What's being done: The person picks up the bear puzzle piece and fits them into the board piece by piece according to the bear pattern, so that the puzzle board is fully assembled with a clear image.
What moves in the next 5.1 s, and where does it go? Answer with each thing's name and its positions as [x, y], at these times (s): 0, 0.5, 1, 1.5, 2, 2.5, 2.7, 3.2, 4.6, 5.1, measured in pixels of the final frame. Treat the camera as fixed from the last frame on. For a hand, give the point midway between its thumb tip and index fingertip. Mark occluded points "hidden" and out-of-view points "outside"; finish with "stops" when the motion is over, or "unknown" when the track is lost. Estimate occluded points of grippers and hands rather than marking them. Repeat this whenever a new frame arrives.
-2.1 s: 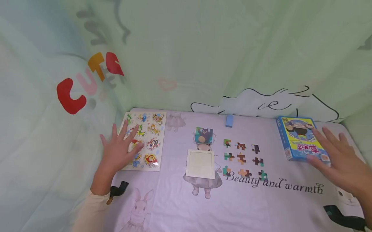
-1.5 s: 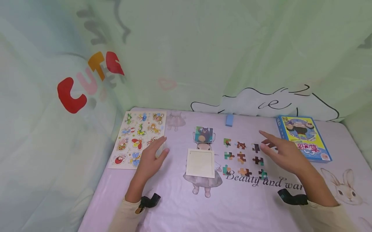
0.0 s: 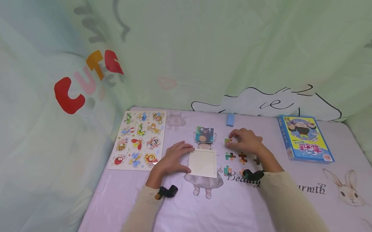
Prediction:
green corner puzzle piece: [228, 142] [228, 141] [223, 144] [214, 150] [204, 153] [198, 153] stops
left hand: [201, 159] [202, 151] [203, 155] [204, 157] [203, 152] [202, 153] [202, 153] [202, 153] [203, 150] [204, 150]
right hand: [237, 141] [238, 142] [235, 143] [225, 149] [214, 150] [209, 150] [208, 150] [208, 150] [208, 152] [209, 153]

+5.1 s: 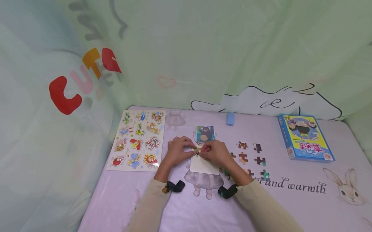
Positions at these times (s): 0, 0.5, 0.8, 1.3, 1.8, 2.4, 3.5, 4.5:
reddish-brown bear puzzle piece: [242, 146] [242, 146] [242, 146] [242, 145] [242, 145] [242, 145] [239, 144] [221, 150]
right hand: [209, 153] [209, 153] [215, 150] [241, 140] [251, 143] [252, 144] [250, 143] [231, 148]

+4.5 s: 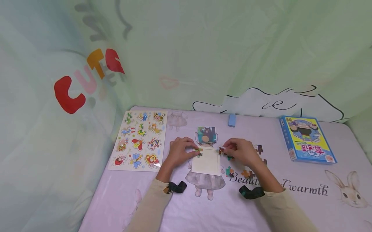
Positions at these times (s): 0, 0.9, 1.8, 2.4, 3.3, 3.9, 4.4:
reddish-brown bear puzzle piece: [222, 151] [210, 153] [205, 153] stops
right hand: [233, 149] [221, 150] [217, 150] [217, 149] [220, 151] [218, 151] [216, 152]

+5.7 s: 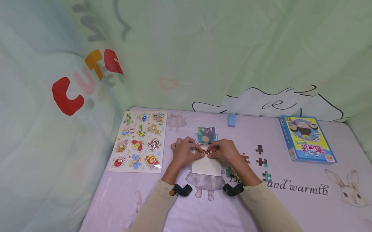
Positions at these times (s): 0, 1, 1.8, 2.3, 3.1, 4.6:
dark purple corner puzzle piece: [259, 149] hidden [260, 149] [260, 149] [259, 149] [214, 155]
right hand: [216, 153] [252, 140] [267, 147] [267, 148] [266, 146] [224, 152]

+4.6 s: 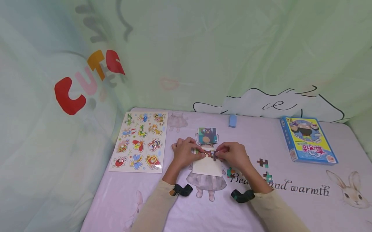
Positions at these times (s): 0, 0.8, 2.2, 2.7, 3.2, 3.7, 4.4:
left hand: [212, 153] [212, 153] [221, 153] [220, 152] [220, 152] [212, 151] [207, 152]

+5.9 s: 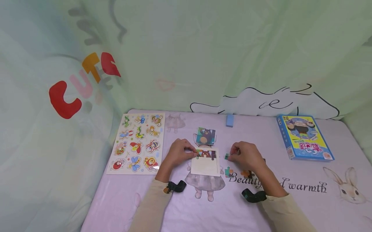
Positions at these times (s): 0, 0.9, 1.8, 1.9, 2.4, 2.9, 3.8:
teal edge puzzle piece: [228, 157] [201, 159] [198, 160] stops
right hand: [238, 156] [213, 159] [209, 158] [209, 158] [209, 158] [209, 158] [212, 156]

